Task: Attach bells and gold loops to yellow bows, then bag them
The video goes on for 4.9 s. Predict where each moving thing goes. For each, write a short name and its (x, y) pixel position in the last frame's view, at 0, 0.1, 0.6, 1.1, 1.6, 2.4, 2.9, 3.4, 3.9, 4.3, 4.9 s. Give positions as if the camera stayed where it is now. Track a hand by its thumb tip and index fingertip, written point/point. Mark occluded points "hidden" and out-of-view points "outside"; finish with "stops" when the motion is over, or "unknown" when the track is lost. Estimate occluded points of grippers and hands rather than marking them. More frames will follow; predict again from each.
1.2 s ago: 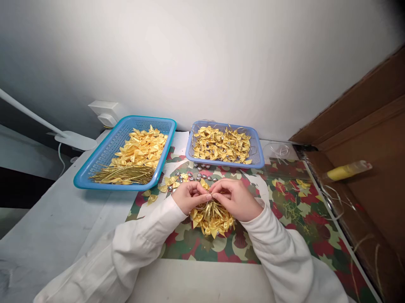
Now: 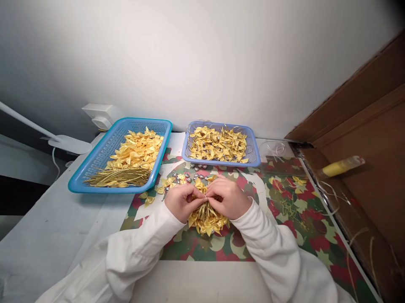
bunch of yellow bows with gold loops: (208, 215) (208, 215) (208, 215) (208, 215) (208, 214) (212, 215) (212, 215) (212, 215) (213, 214) (214, 213) (214, 209)
left hand: (207, 197)/(202, 200) (206, 197)/(202, 201) (205, 197)/(202, 200) (206, 197)/(202, 200) (206, 197)/(203, 201) (205, 199)/(204, 204) (206, 200)/(204, 204) (206, 201)/(204, 206) (206, 202)/(206, 207) (207, 202)/(207, 207) (210, 223)/(214, 223)
right hand: (208, 196)/(208, 202) (209, 196)/(210, 203) (209, 196)/(213, 202) (208, 195)/(211, 203) (208, 197)/(207, 195) (209, 196)/(213, 192) (209, 196)/(213, 188) (214, 192)/(220, 185) (214, 192)/(224, 184) (215, 192)/(223, 186) (219, 192)/(218, 197)

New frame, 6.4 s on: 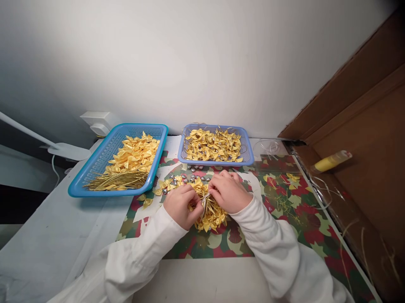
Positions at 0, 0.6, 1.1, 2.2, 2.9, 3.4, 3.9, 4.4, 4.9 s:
left hand: (199, 201)/(197, 207) (200, 201)/(198, 206) (196, 197)/(194, 202) (199, 198)/(198, 202) (196, 198)/(197, 204) (199, 195)/(196, 200) (196, 196)/(198, 195) (197, 197)/(197, 198) (198, 196)/(193, 200)
right hand: (212, 189)/(212, 193) (210, 190)/(211, 193) (213, 189)/(214, 194) (210, 190)/(207, 190) (215, 187)/(208, 192) (211, 187)/(209, 188) (211, 188)/(205, 189) (209, 189)/(212, 192) (206, 183)/(213, 192)

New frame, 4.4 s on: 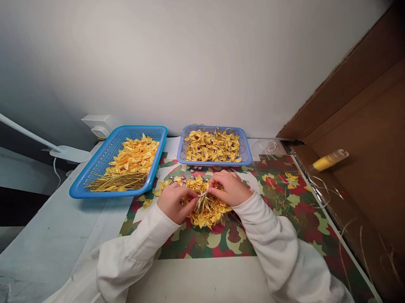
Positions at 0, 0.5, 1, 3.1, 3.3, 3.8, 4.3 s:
bunch of yellow bows with gold loops: (206, 206) (205, 206) (206, 207) (325, 219) (342, 226) (342, 258) (333, 252)
left hand: (196, 197)/(196, 198) (197, 197)/(192, 201) (195, 199)/(191, 205) (191, 207)/(188, 205) (210, 197)/(208, 199) unknown
right hand: (208, 190)/(211, 192) (204, 184)/(211, 192) (206, 184)/(210, 191) (342, 214)/(331, 212) (377, 228)/(352, 225) (380, 265)/(351, 248) (363, 258)/(338, 243)

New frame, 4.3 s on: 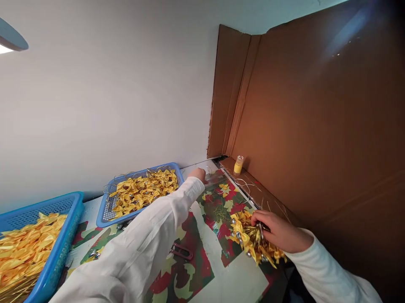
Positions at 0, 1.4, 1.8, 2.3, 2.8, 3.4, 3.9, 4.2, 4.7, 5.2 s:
bunch of yellow bows with gold loops: (256, 238) (189, 242) (190, 254) stops
clear plastic bag: (201, 170) outside outside outside outside outside outside outside outside outside
left hand: (207, 180)/(205, 176) outside outside outside outside outside outside outside unknown
right hand: (268, 231)/(254, 228) (193, 233)/(186, 232) outside outside outside outside outside outside outside unknown

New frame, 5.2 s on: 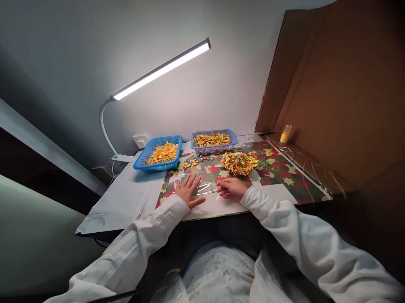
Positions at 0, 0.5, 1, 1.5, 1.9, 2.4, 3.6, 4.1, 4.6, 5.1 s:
clear plastic bag: (201, 187) (203, 181) (201, 194) (200, 190) (201, 189) (194, 184) (198, 192) (197, 185) (202, 179) (200, 177)
left hand: (205, 198)/(202, 177) (201, 183)/(204, 172) (196, 210)/(197, 195) (213, 195)/(212, 198) (204, 192)/(206, 197) (205, 195)/(207, 200) (201, 188)/(205, 181) (192, 177)/(194, 175) (193, 175)/(193, 172) (194, 176)/(195, 172)

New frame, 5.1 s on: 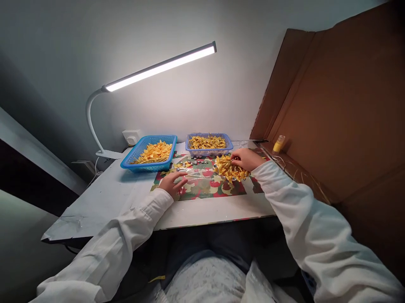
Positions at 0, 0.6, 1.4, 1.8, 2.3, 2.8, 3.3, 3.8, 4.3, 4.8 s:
bunch of yellow bows with gold loops: (230, 168) (228, 190) (213, 190) (209, 192) (204, 194) stops
clear plastic bag: (193, 181) (197, 189) (199, 191) (203, 192) stops
left hand: (187, 180)/(188, 175) (193, 187)/(195, 183) (198, 183)/(201, 180) (201, 184)/(204, 178) (194, 203)/(190, 182) (196, 205)/(190, 179) (189, 212)/(188, 183) (186, 203)/(180, 176) (203, 201)/(202, 177) (197, 202)/(196, 176)
right hand: (231, 162)/(230, 162) (230, 186)/(229, 185) (214, 182)/(212, 182) (209, 180)/(207, 179) (216, 199)/(209, 188) (207, 196)/(201, 185) (211, 206)/(208, 186) (215, 201)/(212, 187) (209, 203)/(207, 191) (217, 197)/(215, 187)

